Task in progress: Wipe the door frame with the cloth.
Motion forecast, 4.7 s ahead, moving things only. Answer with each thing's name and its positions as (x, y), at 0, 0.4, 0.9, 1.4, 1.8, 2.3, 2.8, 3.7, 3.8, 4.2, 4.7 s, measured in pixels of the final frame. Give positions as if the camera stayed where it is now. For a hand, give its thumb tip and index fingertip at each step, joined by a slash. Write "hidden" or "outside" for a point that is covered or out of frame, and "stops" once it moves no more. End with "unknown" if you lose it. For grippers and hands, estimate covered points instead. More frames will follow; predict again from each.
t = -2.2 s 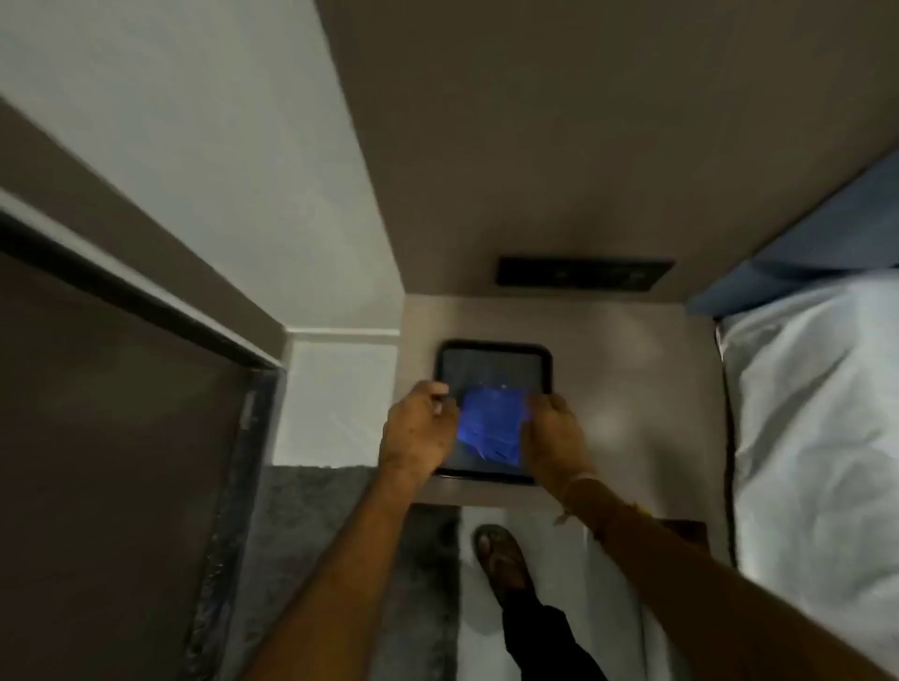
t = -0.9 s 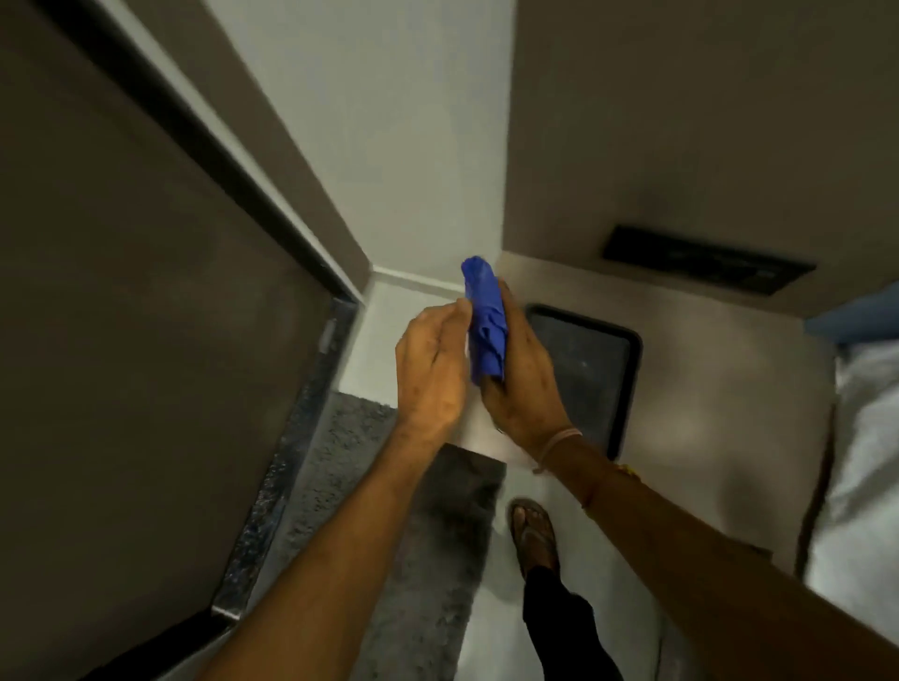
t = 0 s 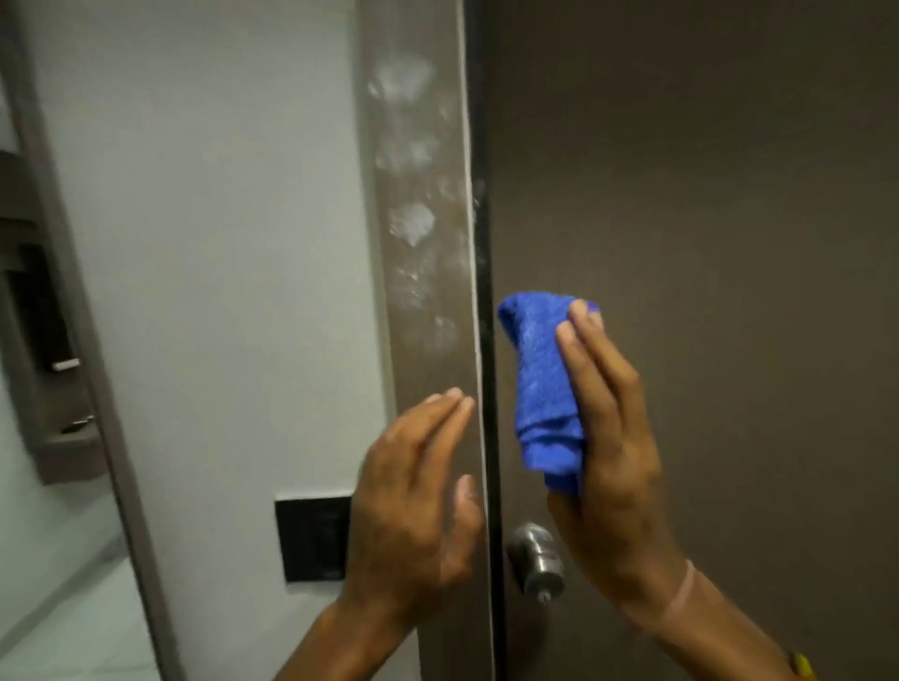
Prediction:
blue folded microfiber cloth: (551, 386) (442, 316) (431, 313) (437, 332) (436, 259) (436, 204) (437, 208) (434, 171) (433, 164) (431, 150) (428, 77)
left hand: (465, 471)/(459, 396) (323, 308)/(291, 236) (324, 311)/(296, 233) (325, 311)/(298, 236) (325, 312)/(298, 235) (328, 313)/(301, 238) (327, 315)/(300, 238) (350, 187)/(314, 113) (348, 184)/(315, 108) (340, 184)/(308, 106) (314, 150)/(265, 56)
right hand: (541, 403)/(570, 321) (440, 341)/(412, 273) (369, 326)/(395, 285) (381, 337)/(421, 282) (375, 260)/(418, 204) (373, 216)/(410, 151) (374, 216)/(409, 151) (353, 184)/(402, 113) (351, 174)/(398, 99) (348, 156)/(398, 74) (347, 85)/outside

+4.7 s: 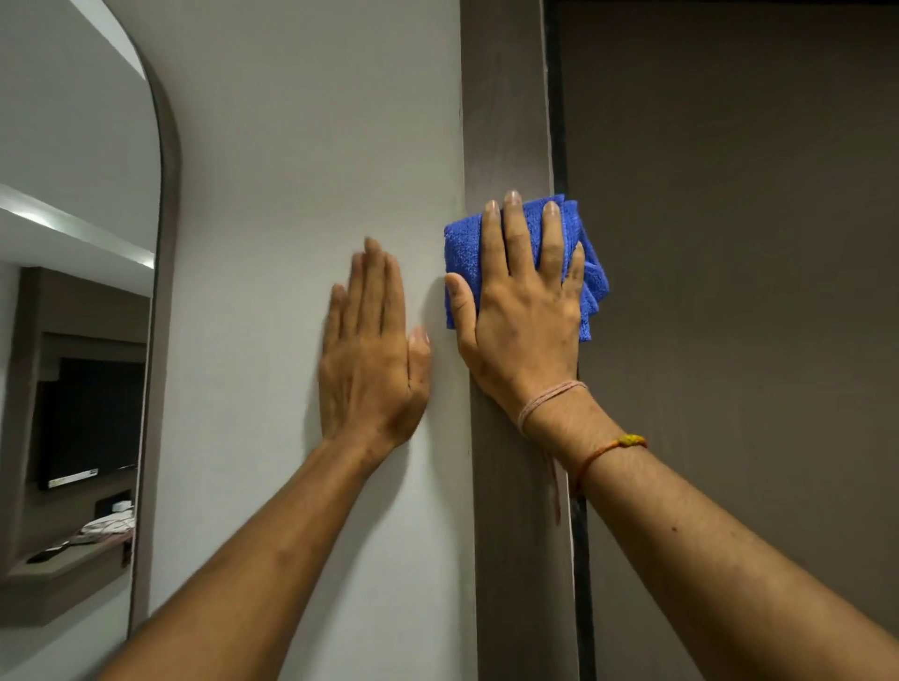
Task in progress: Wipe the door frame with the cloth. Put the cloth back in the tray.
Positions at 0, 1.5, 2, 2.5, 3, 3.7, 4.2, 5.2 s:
blue folded microfiber cloth: (524, 268) (522, 359) (520, 332) (515, 285) (513, 275) (666, 532) hidden hidden
left hand: (416, 325)/(384, 251) (412, 314)/(384, 247) (411, 315)/(385, 248) (412, 316)/(387, 249) (412, 314)/(387, 247) (689, 570)/(685, 585) unknown
right hand: (453, 274)/(498, 209) (447, 365)/(489, 300) (441, 353)/(491, 277) (444, 301)/(486, 228) (450, 288)/(480, 221) (639, 546)/(645, 465) unknown

